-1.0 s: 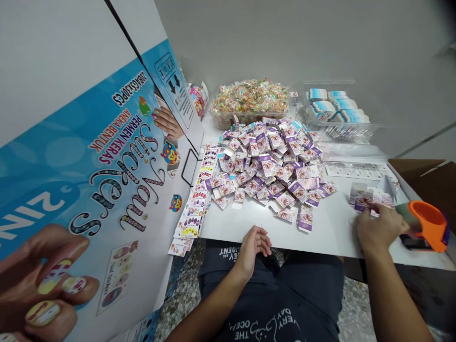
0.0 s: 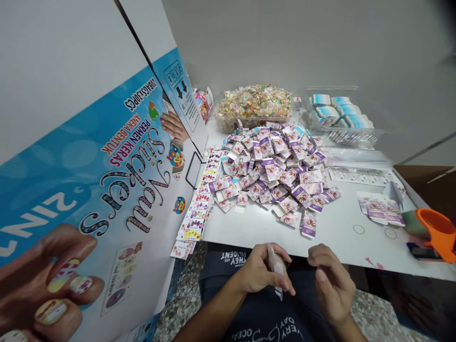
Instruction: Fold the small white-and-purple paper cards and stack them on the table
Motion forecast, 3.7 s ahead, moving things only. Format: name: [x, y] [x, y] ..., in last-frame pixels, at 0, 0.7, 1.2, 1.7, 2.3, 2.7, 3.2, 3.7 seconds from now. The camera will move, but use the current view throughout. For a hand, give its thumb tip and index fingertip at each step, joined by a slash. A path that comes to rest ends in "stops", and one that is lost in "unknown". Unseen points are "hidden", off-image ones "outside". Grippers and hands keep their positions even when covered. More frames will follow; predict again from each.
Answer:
white-and-purple paper card: [276, 266] [281, 274] [280, 281] [275, 253] [272, 243] [275, 247] [279, 252] [284, 261]
left hand: [288, 283]/[287, 261] [289, 255]/[295, 273] [283, 260]/[288, 267] [281, 247]/[282, 244] [273, 240]/[277, 231] [273, 246]/[276, 235] [275, 246]/[279, 238] [281, 253]/[285, 246]
right hand: [313, 270]/[306, 268] [291, 271]/[277, 269] [285, 278]/[280, 279] [288, 255]/[286, 240] [283, 239]/[276, 231] [278, 246]/[274, 232] [292, 244]/[286, 237] [296, 254]/[284, 242]

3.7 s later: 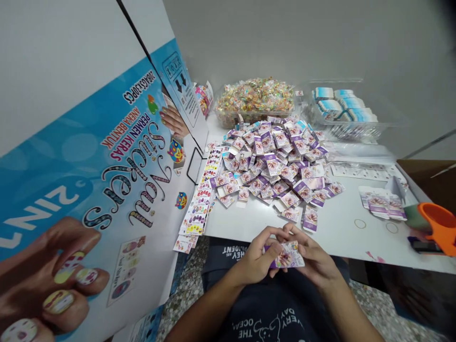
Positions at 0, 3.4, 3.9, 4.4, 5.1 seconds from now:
white-and-purple paper card: hidden hidden [388, 203] [288, 255] [284, 262]

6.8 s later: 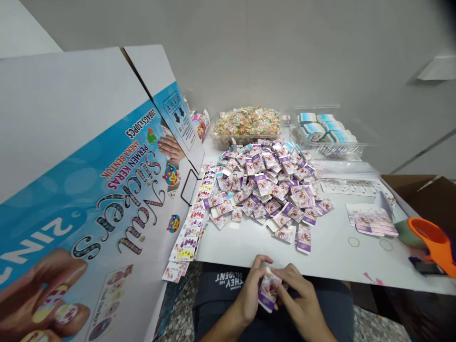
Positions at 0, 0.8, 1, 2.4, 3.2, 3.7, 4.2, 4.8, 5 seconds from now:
white-and-purple paper card: hidden [371, 223] [368, 222] [274, 286] [279, 289] [269, 293] [271, 276] [274, 272] [272, 271]
left hand: [264, 264]/[271, 264] [267, 251]/[272, 260] [268, 251]/[271, 259] [269, 301]/[276, 297] [284, 272]/[291, 277] [267, 268]/[284, 274] [273, 270]/[274, 273] [274, 264]/[280, 271] [272, 263]/[279, 268]
right hand: [277, 280]/[272, 267] [359, 222]/[366, 221] [354, 218]/[365, 218] [291, 308]/[290, 284] [284, 290]/[283, 274] [273, 301]/[267, 278] [277, 270]/[278, 256] [282, 260]/[277, 253] [281, 266]/[274, 254]

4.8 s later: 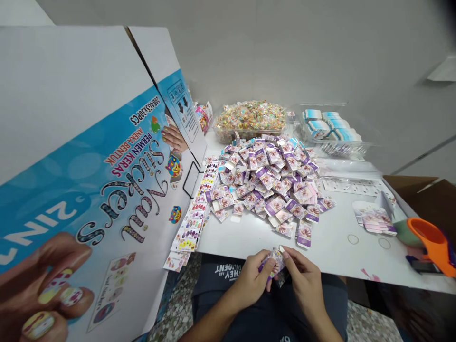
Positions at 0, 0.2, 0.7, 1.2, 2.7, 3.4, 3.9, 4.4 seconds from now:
white-and-purple paper card: [274, 265] [272, 264] [277, 205] hidden hidden hidden hidden hidden
white-and-purple paper card: hidden hidden hidden hidden [357, 214] [307, 248] [268, 287] [272, 289]
left hand: [275, 257]/[280, 265] [273, 256]/[279, 262] [252, 245]/[267, 264] [254, 245]/[268, 259] [261, 249]/[270, 262] [276, 264]/[278, 241] [265, 275]/[276, 277] [272, 272]/[282, 278]
right hand: [283, 254]/[277, 247] [282, 260]/[274, 249] [299, 227]/[292, 218] unknown

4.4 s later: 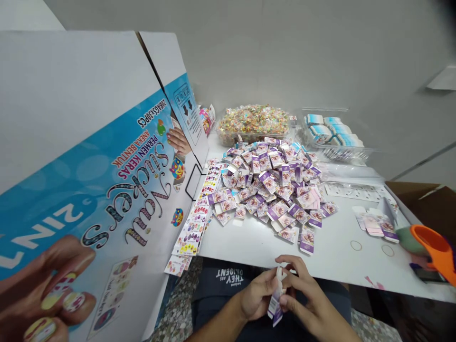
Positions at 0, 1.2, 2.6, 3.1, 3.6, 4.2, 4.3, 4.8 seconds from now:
white-and-purple paper card: [276, 295] [270, 284] [268, 271] [231, 200] [233, 195] [233, 195] [233, 195] hidden
white-and-purple paper card: hidden hidden hidden hidden [373, 221] [274, 278] [270, 278] [272, 305]
right hand: [283, 295]/[280, 295] [276, 287]/[270, 276] [277, 275]/[271, 262] [343, 222]/[341, 218] [364, 217]/[377, 218] [277, 276]/[274, 281] [286, 275]/[285, 273] [283, 292]/[282, 298]

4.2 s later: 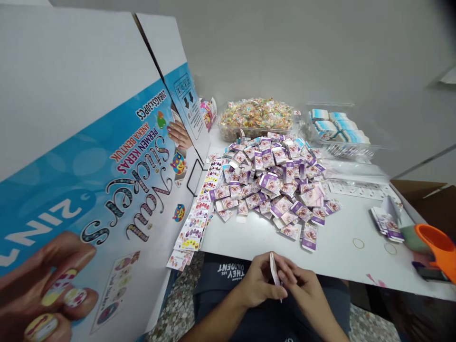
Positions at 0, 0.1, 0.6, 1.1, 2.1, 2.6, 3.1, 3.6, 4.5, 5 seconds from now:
white-and-purple paper card: [276, 276] [272, 275] [274, 302] [272, 280] [275, 283] [276, 283] [271, 280] hidden hidden hidden
white-and-purple paper card: hidden hidden hidden hidden hidden hidden hidden hidden [377, 220] [351, 233]
left hand: [286, 298]/[288, 272] [281, 283]/[285, 271] [281, 274]/[286, 298] [273, 258]/[274, 263] [279, 255]/[279, 263] [281, 259]/[282, 266] [271, 258]/[272, 256] [266, 247]/[271, 246] [272, 250]/[276, 251] [276, 248]/[278, 249]
right hand: [279, 273]/[276, 278] [288, 272]/[287, 270] [285, 290]/[283, 295] [276, 271]/[276, 264] [280, 266]/[276, 265] [282, 270]/[276, 263] [276, 271]/[272, 264] [335, 212]/[331, 207] [368, 224]/[378, 224] [335, 229]/[351, 223]

